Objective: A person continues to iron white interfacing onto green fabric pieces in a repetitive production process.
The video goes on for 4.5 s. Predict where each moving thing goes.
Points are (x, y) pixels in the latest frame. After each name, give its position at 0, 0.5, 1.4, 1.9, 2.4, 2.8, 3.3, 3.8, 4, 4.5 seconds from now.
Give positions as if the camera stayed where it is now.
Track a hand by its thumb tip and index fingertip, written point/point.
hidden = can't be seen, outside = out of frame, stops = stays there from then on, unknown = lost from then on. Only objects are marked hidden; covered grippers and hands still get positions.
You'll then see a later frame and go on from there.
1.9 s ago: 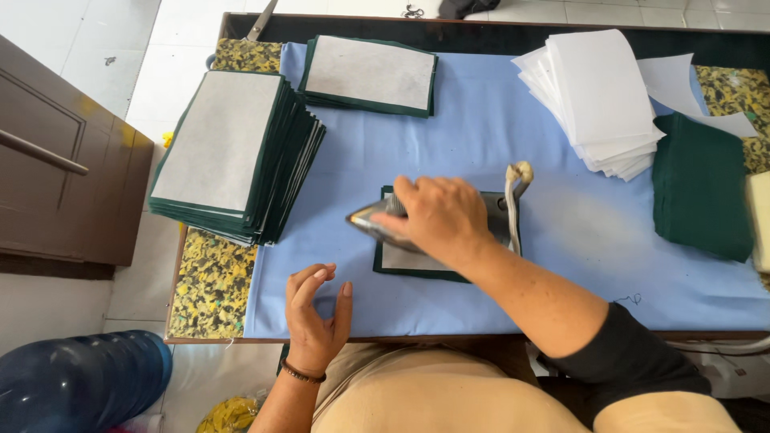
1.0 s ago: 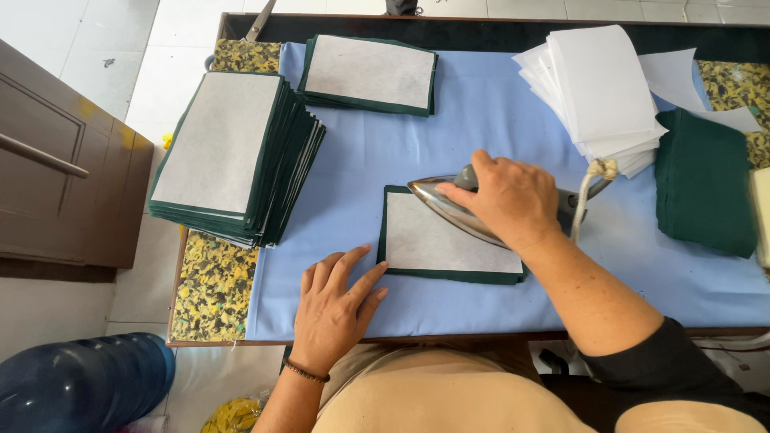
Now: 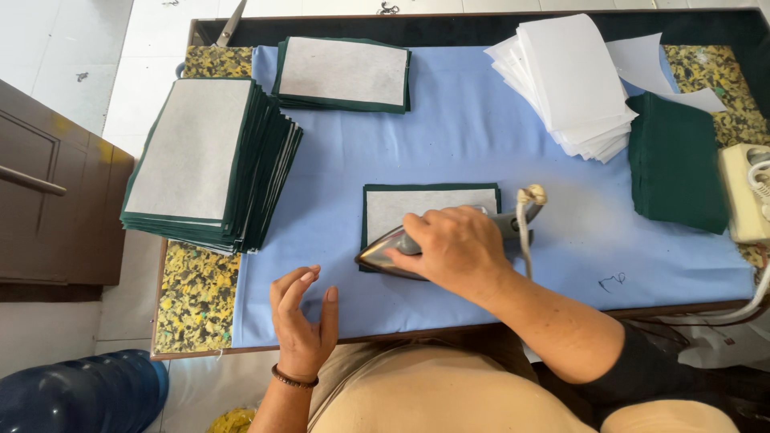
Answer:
grey clothes iron: (448, 244) (423, 215) (501, 214) (482, 249) (421, 243) (466, 208) (463, 207) (418, 196) (403, 214) (389, 231)
left hand: (328, 291)/(312, 277) (331, 287)/(324, 274) (361, 283)/(357, 261) (351, 281)/(350, 263) (339, 285)/(332, 271) (371, 287)/(371, 261) (371, 286)/(373, 261) (370, 285)/(371, 262) (344, 289)/(331, 269) (321, 296)/(290, 291)
right hand: (387, 246)/(430, 241) (363, 210)/(401, 200) (445, 210)/(493, 203) (429, 249)/(475, 249) (359, 250)/(401, 235) (405, 195)/(453, 185) (405, 197)/(449, 184) (357, 193)/(392, 174) (345, 218)/(378, 201) (327, 249)/(359, 224)

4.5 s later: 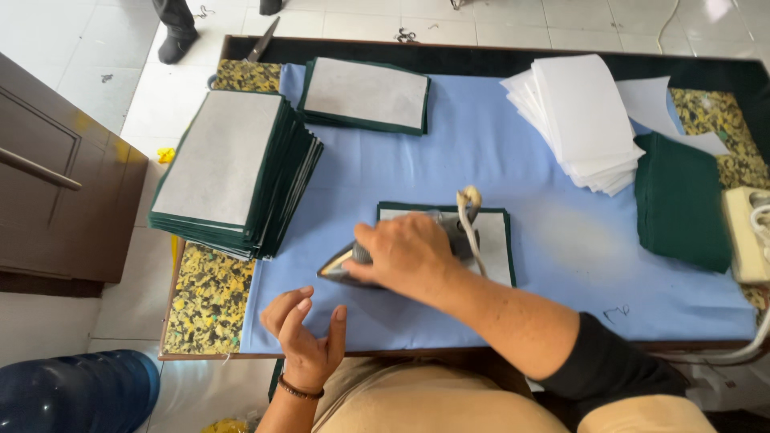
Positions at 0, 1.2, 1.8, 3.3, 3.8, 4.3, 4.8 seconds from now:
grey clothes iron: (405, 251) (433, 216) (495, 224) (562, 254) (611, 265) stops
green panel with fused interfacing: (443, 247) (443, 247) (443, 247) (443, 247) (446, 251) (459, 241) (426, 50)
left hand: (337, 309)/(309, 303) (387, 311)/(389, 286) (386, 310)/(389, 288) (400, 238)/(375, 218) (399, 231)/(382, 211) (400, 227)/(387, 200) (355, 289)/(345, 262)
right hand: (344, 264)/(377, 243) (375, 200)/(411, 187) (436, 199)/(483, 195) (504, 224)/(548, 229) (560, 224)/(607, 235) (498, 255)/(498, 230) (448, 44)/(445, 26)

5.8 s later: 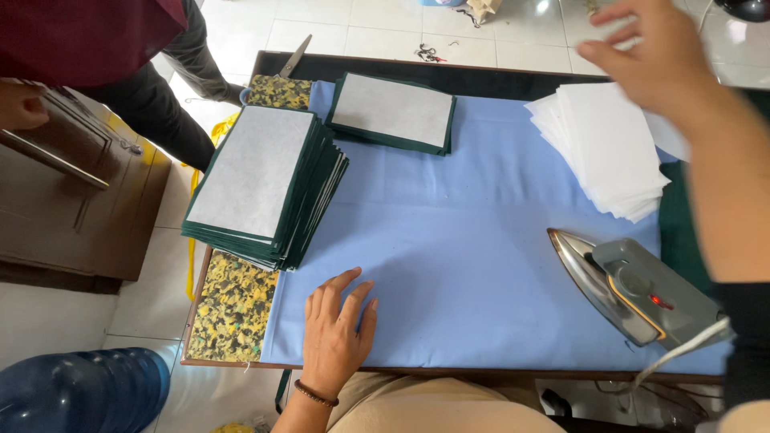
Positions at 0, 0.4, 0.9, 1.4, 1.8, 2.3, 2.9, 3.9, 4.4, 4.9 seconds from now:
green fabric piece: (695, 223) (695, 223) (702, 224) (616, 262) (532, 315) (493, 270) (456, 255) (452, 277) stops
left hand: (372, 301)/(371, 285) (375, 301)/(373, 288) (374, 300)/(372, 289) (482, 316)/(471, 247) (466, 282)/(478, 272) (439, 250)/(434, 226) (392, 284)/(400, 281) (386, 258)/(383, 246) (388, 256)/(382, 245) (383, 255)/(377, 226)
right hand: (582, 48)/(594, 26) (681, 213)/(709, 221) (707, 222)/(712, 223) (611, 226)/(598, 219) (534, 245)/(530, 264) (533, 262)/(529, 243) (526, 283)/(510, 282) (519, 260)/(516, 255) (508, 263)/(512, 253) (607, 170)/(614, 175)

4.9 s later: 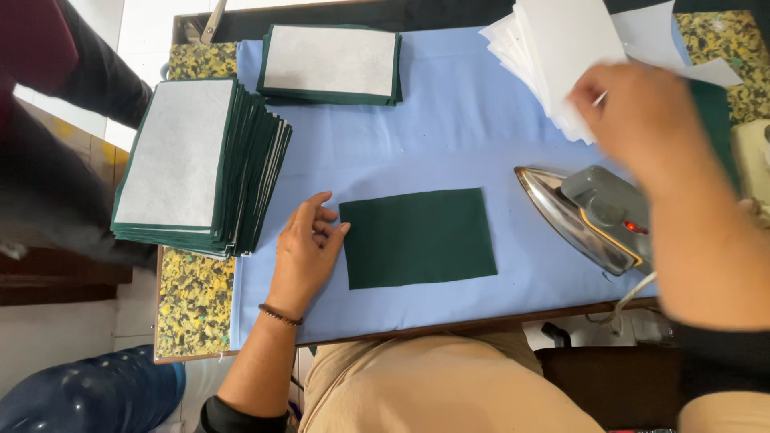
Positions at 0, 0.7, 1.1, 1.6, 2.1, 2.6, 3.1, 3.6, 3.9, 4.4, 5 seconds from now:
white interfacing sheet: (574, 51) (570, 41) (440, 177) (418, 239) stops
left hand: (343, 227)/(331, 197) (314, 214)/(305, 195) (353, 221)/(330, 157) (358, 235)/(349, 237) (354, 240)/(345, 251) (355, 240)/(340, 244) (358, 242)/(338, 229) (359, 241)/(340, 219) (360, 241)/(338, 220) (359, 241)/(342, 223) (359, 242)/(342, 226)
right hand: (571, 97)/(580, 101) (590, 61)/(609, 42) (493, 170)/(465, 157) (474, 221)/(487, 160) (466, 217)/(482, 167) (465, 215)/(476, 190) (465, 215)/(477, 191) (465, 214)/(479, 189) (465, 215)/(480, 189) (565, 167)/(577, 158) (572, 182)/(619, 186)

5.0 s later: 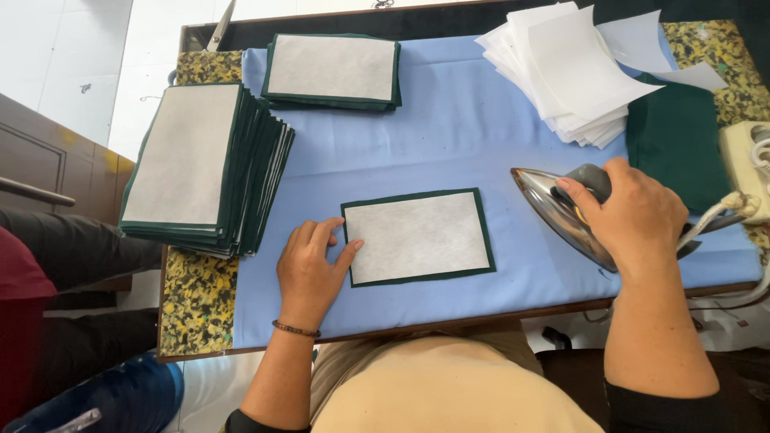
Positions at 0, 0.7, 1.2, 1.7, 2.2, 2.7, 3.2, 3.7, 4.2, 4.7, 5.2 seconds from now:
grey clothes iron: (599, 220) (513, 218) (491, 218) (493, 219) (493, 219) (461, 208) (411, 221) (414, 250) (411, 251) (377, 219) (433, 204)
left hand: (358, 241)/(341, 225) (357, 242)/(339, 228) (357, 242)/(339, 228) (359, 242)/(339, 227) (358, 242)/(340, 228) (349, 237)/(328, 217) (285, 226)/(263, 212) (281, 227)/(264, 212) (271, 227)/(259, 214) (260, 233)/(255, 222) (289, 226)/(293, 221)
right hand: (565, 181)/(610, 185) (467, 196)/(503, 189) (447, 200)/(482, 193) (461, 188)/(506, 130) (469, 192)/(491, 168) (412, 204)/(446, 188) (365, 232)/(397, 209) (377, 276)/(398, 249) (371, 274)/(393, 248) (327, 226)/(357, 205) (387, 204)/(421, 182)

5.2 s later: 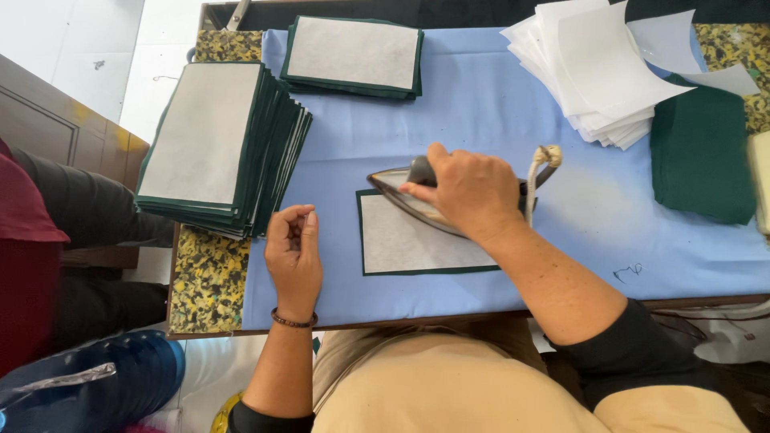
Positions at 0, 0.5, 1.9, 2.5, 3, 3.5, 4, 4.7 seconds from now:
grey clothes iron: (455, 198) (468, 217) (395, 222) (395, 221) (396, 222) (396, 222) (398, 213) (417, 255)
left hand: (307, 213)/(311, 208) (303, 214)/(308, 207) (280, 220)/(280, 207) (282, 220)/(283, 207) (281, 221)/(285, 208) (279, 244)/(266, 230) stops
right hand: (407, 196)/(443, 176) (421, 226)/(461, 205) (351, 229)/(381, 212) (349, 227)/(382, 213) (350, 227)/(381, 212) (344, 232)/(383, 206) (349, 215)/(381, 195) (373, 278)/(399, 248)

